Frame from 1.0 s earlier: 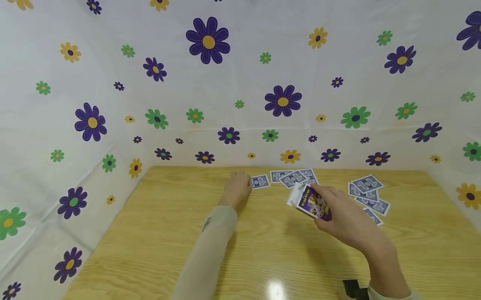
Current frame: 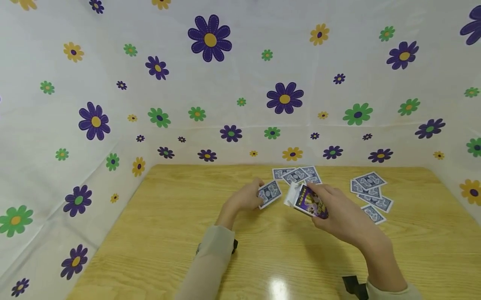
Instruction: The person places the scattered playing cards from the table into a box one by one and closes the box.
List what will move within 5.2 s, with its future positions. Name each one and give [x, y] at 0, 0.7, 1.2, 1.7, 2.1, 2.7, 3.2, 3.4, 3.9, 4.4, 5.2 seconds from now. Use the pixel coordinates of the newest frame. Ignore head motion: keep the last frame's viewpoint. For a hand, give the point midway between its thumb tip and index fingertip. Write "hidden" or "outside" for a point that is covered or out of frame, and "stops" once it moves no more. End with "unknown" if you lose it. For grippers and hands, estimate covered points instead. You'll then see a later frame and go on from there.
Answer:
blue-backed playing card: [268, 194] [267, 176] [276, 186] [277, 189] [275, 188] [277, 191] [279, 192] [284, 191] [293, 192] [296, 192] [298, 191]
left hand: [256, 189] [251, 170] [261, 177] [264, 178] [262, 178] [264, 180] [266, 177] [264, 173] [270, 179] [275, 181] [279, 185]

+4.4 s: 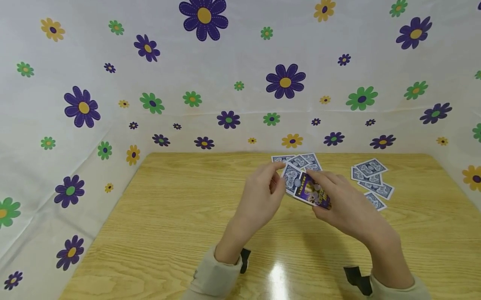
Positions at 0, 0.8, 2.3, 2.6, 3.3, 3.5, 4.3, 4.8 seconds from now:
purple playing card box: [313, 192] [313, 190] [320, 186] [333, 185] [330, 193] [334, 192] [333, 192] [329, 194]
blue-backed playing card: [297, 162] [297, 162] [297, 162] [297, 162] [297, 162] [300, 162] [294, 174] [280, 187]
left hand: [275, 171] [279, 175] [279, 176] [267, 169] [279, 162] [283, 165] [273, 174] [260, 180]
right hand: [298, 187] [299, 186] [306, 183] [318, 182] [316, 190] [319, 189] [318, 189] [314, 190]

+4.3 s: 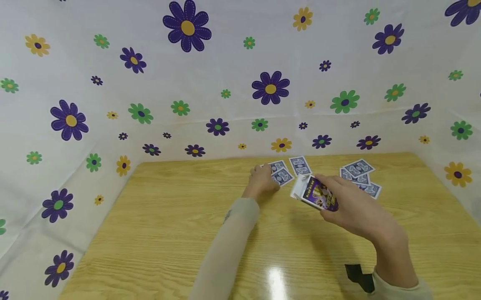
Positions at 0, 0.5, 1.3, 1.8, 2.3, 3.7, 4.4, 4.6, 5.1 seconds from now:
purple playing card box: [319, 194] [316, 196] [308, 195] [303, 195] [300, 196] [300, 196] [301, 195] [302, 195] [306, 194]
blue-backed playing card: [281, 178] [268, 191] [256, 180] [255, 182] [255, 186] [263, 185] [274, 186] [279, 187] [290, 187]
left hand: [264, 178] [252, 185] [243, 168] [245, 170] [248, 172] [251, 172] [262, 177] [264, 179] [271, 184]
right hand: [305, 192] [301, 193] [295, 192] [290, 191] [287, 192] [286, 192] [287, 192] [288, 191] [292, 190]

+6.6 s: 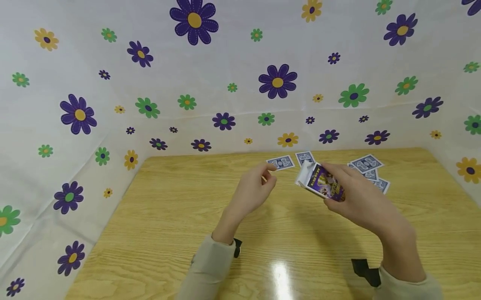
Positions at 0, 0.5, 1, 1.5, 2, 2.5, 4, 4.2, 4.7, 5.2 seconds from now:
purple playing card box: [325, 183] [324, 185] [319, 187] [318, 188] [322, 188] [321, 188] [317, 188] [316, 188] [314, 188] [312, 189]
blue-backed playing card: [280, 163] [281, 164] [279, 166] [281, 181] [283, 188] [280, 191] [265, 167] [268, 170] [274, 173] [276, 173]
left hand: [267, 173] [263, 167] [265, 168] [266, 177] [270, 185] [269, 189] [251, 160] [253, 161] [258, 161] [260, 160]
right hand: [311, 181] [310, 181] [305, 184] [303, 185] [307, 183] [306, 184] [303, 184] [302, 184] [299, 185] [298, 185]

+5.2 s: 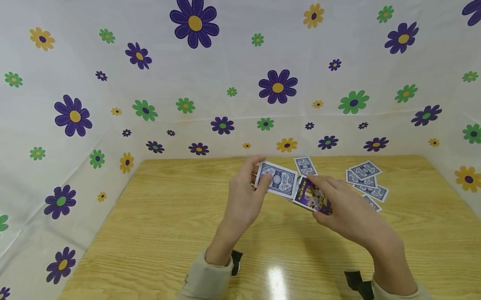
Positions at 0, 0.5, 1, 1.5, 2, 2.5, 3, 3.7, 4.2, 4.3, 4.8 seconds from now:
blue-backed playing card: [277, 180] [279, 180] [283, 183] [289, 183] [291, 184] [295, 185] [299, 187] hidden hidden hidden hidden
left hand: [259, 165] [261, 166] [265, 169] [269, 172] [273, 174] [277, 179] [282, 183] [291, 191] stops

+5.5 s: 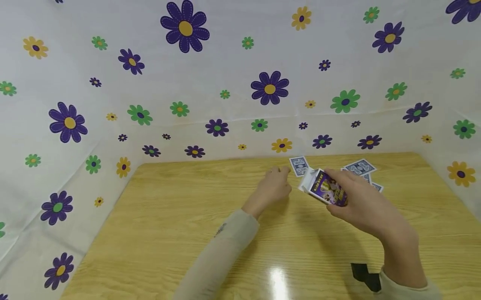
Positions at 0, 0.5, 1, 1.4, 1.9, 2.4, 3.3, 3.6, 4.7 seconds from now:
purple playing card box: [328, 188] [324, 193] [320, 194] [318, 194] [314, 195] [311, 196] [305, 194] stops
blue-backed playing card: [300, 166] [301, 167] [279, 179] [279, 196] [274, 210] [262, 201] [269, 180] stops
left hand: [277, 176] [292, 180] [269, 178] [265, 186] [261, 198] [247, 190] [250, 172] stops
right hand: [312, 186] [310, 189] [306, 191] [304, 191] [300, 192] [296, 193] [291, 190] stops

